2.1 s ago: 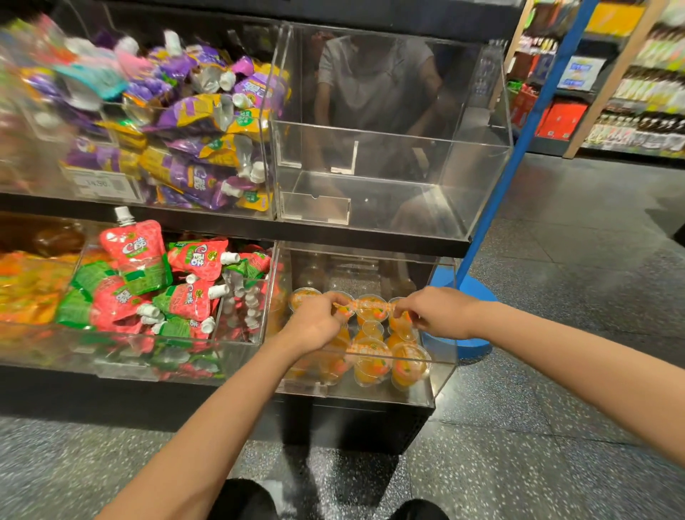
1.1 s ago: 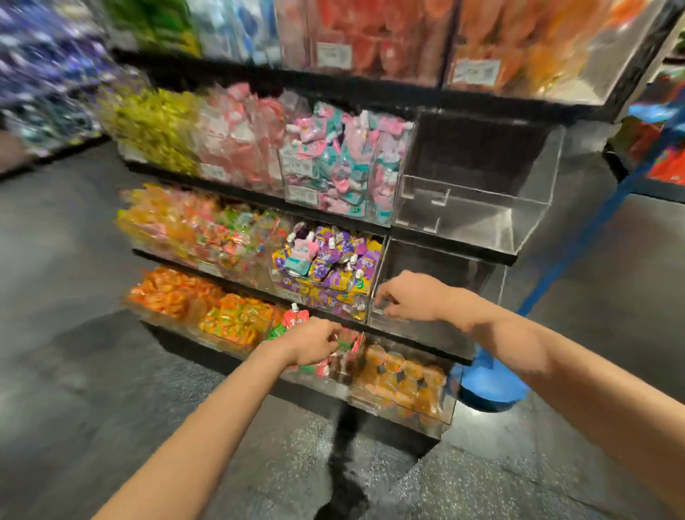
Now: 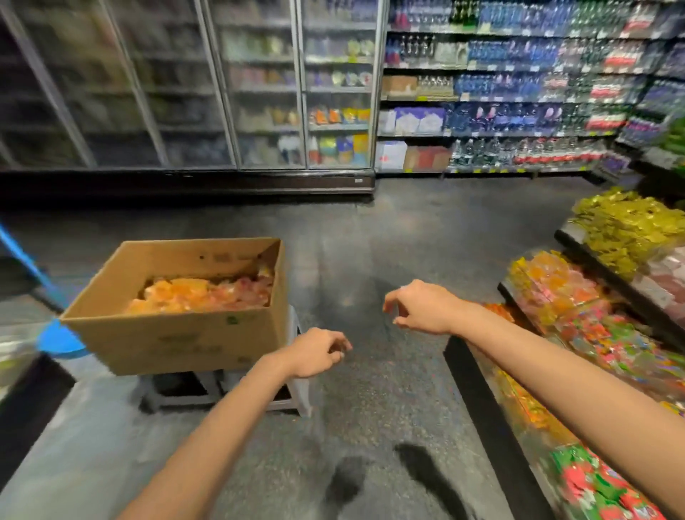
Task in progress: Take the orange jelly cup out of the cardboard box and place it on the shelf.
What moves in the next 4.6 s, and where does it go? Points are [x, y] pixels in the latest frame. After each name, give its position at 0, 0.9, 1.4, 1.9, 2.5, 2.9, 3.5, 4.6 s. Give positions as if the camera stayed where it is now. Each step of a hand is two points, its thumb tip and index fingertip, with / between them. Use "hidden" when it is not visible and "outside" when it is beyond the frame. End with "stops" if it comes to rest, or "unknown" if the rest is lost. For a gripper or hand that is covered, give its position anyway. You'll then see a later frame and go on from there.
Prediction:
orange jelly cup: hidden hidden hidden hidden [156, 279] [160, 280] [220, 270] outside
orange jelly cup: hidden hidden hidden hidden [118, 329] [120, 322] [211, 264] outside
left hand: [341, 352]/[350, 348] [134, 296]/[140, 296] [108, 313]/[105, 321] [110, 313]/[110, 317] [117, 327]/[127, 319] [129, 306]/[127, 314] [203, 275]/[213, 259] outside/[629, 489]
right hand: [390, 315]/[379, 304] [195, 258]/[189, 261] [170, 277]/[167, 282] [160, 287]/[160, 290] [160, 271]/[178, 282] [164, 286]/[165, 286] [213, 281]/[232, 274] outside

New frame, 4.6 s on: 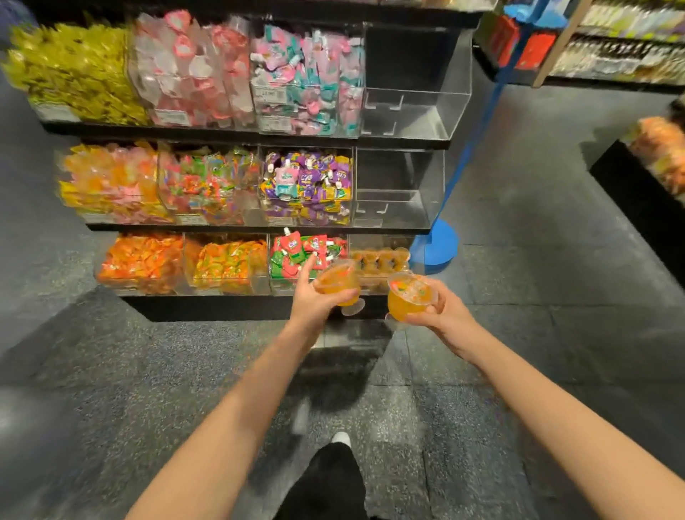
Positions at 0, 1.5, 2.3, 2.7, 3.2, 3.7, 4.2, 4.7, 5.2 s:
orange jelly cup: [410, 297] [380, 258] [356, 246] [357, 245] [357, 246] [357, 247] [357, 247] [357, 247] hidden
orange jelly cup: [338, 282] [345, 252] [342, 244] [346, 247] [363, 250] [378, 246] [373, 245] [374, 237] hidden
left hand: [359, 297]/[321, 256] [360, 257]/[350, 249] [356, 249]/[343, 238] [358, 255]/[344, 240] [370, 262]/[363, 244] [350, 248]/[351, 239] [345, 251]/[347, 244] [347, 248]/[349, 248] [255, 271]/[251, 270]
right hand: [403, 324]/[407, 286] [377, 258]/[375, 254] [350, 253]/[360, 243] [351, 250]/[361, 241] [364, 267]/[367, 247] [372, 255]/[382, 245] [368, 257]/[382, 244] [359, 255]/[363, 254] [290, 242]/[282, 238]

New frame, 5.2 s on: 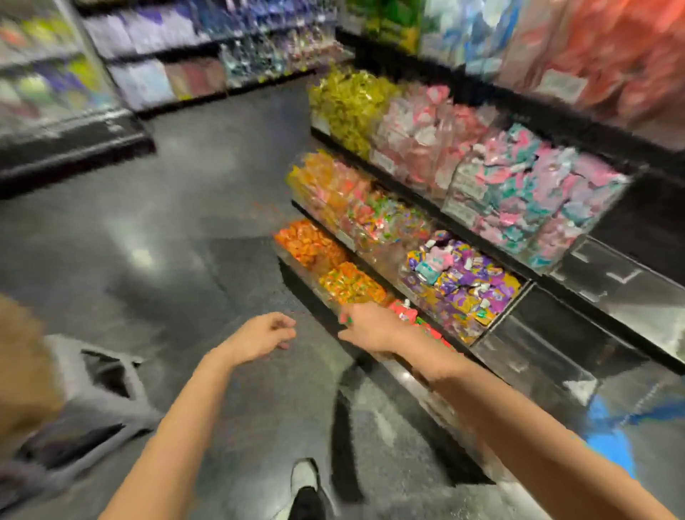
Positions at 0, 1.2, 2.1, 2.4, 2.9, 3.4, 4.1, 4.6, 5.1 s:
orange jelly cup: hidden hidden outside outside outside outside outside outside [290, 422]
orange jelly cup: hidden hidden outside outside outside outside outside outside [238, 364]
left hand: [293, 331]/[296, 326] outside outside outside outside outside outside outside [253, 403]/[286, 375]
right hand: [338, 332]/[341, 321] outside outside outside outside outside outside outside [232, 418]/[322, 401]

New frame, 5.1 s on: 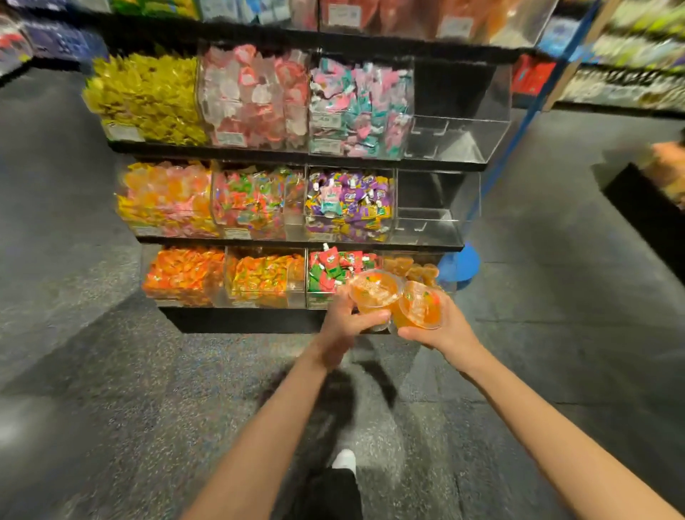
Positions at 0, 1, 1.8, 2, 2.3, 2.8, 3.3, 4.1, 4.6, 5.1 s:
orange jelly cup: [418, 307] [439, 265] [424, 265] [421, 262] [420, 264] [422, 266] [422, 266] [422, 266] hidden hidden
orange jelly cup: [375, 293] [412, 261] [404, 272] [404, 271] [407, 271] [429, 281] [441, 269] [433, 271] hidden hidden
left hand: [392, 317]/[388, 289] [418, 271]/[413, 261] [408, 280]/[399, 264] [408, 280]/[399, 264] [413, 279]/[402, 264] [429, 292]/[420, 265] [410, 274]/[405, 264] [405, 275]/[404, 270] [396, 263]/[398, 261] [304, 312]/[303, 299]
right hand: [393, 334]/[410, 291] [431, 274]/[438, 265] [416, 271]/[433, 264] [415, 269]/[431, 260] [411, 274]/[433, 258] [427, 290]/[424, 271] [442, 277]/[439, 259] [438, 270]/[434, 257] [423, 261]/[419, 259] [349, 284]/[352, 292]

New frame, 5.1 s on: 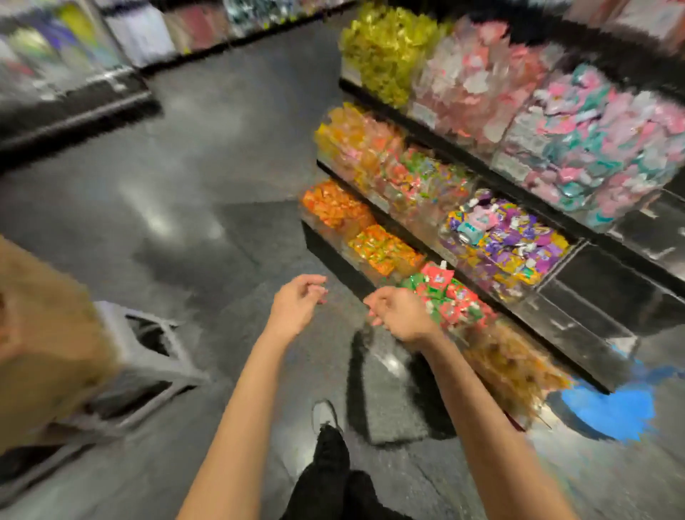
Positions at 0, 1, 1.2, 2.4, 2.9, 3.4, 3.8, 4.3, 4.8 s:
orange jelly cup: hidden hidden hidden outside outside outside outside outside [269, 383]
orange jelly cup: hidden hidden outside outside outside outside outside [12, 400] [297, 431]
left hand: [316, 296]/[325, 286] outside outside outside outside outside outside outside/[6, 379] [272, 416]/[286, 396]
right hand: [372, 306]/[367, 314] outside outside outside outside outside outside outside/[43, 384] [271, 442]/[317, 423]

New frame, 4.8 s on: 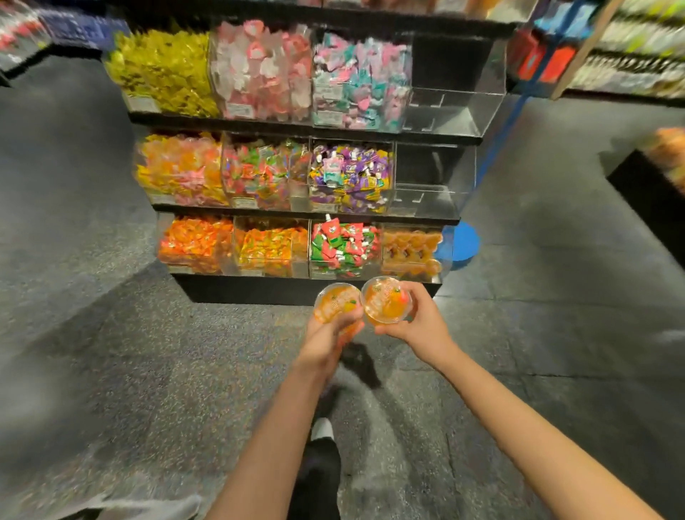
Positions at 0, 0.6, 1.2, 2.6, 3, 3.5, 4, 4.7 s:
orange jelly cup: [338, 306] [377, 220] [372, 249] [406, 254] [405, 245] hidden hidden hidden
orange jelly cup: [386, 300] [425, 226] [400, 245] [391, 243] [391, 243] hidden hidden hidden
left hand: [361, 316]/[356, 302] [389, 220]/[382, 212] [383, 248]/[372, 246] [387, 254]/[389, 254] [384, 262]/[386, 263] [373, 238]/[374, 234] [234, 370]/[236, 358] outside
right hand: [373, 331]/[390, 291] [419, 241]/[427, 224] [396, 242]/[398, 248] [404, 247]/[406, 255] [405, 251]/[405, 252] [386, 225]/[383, 226] [271, 305]/[264, 310] outside

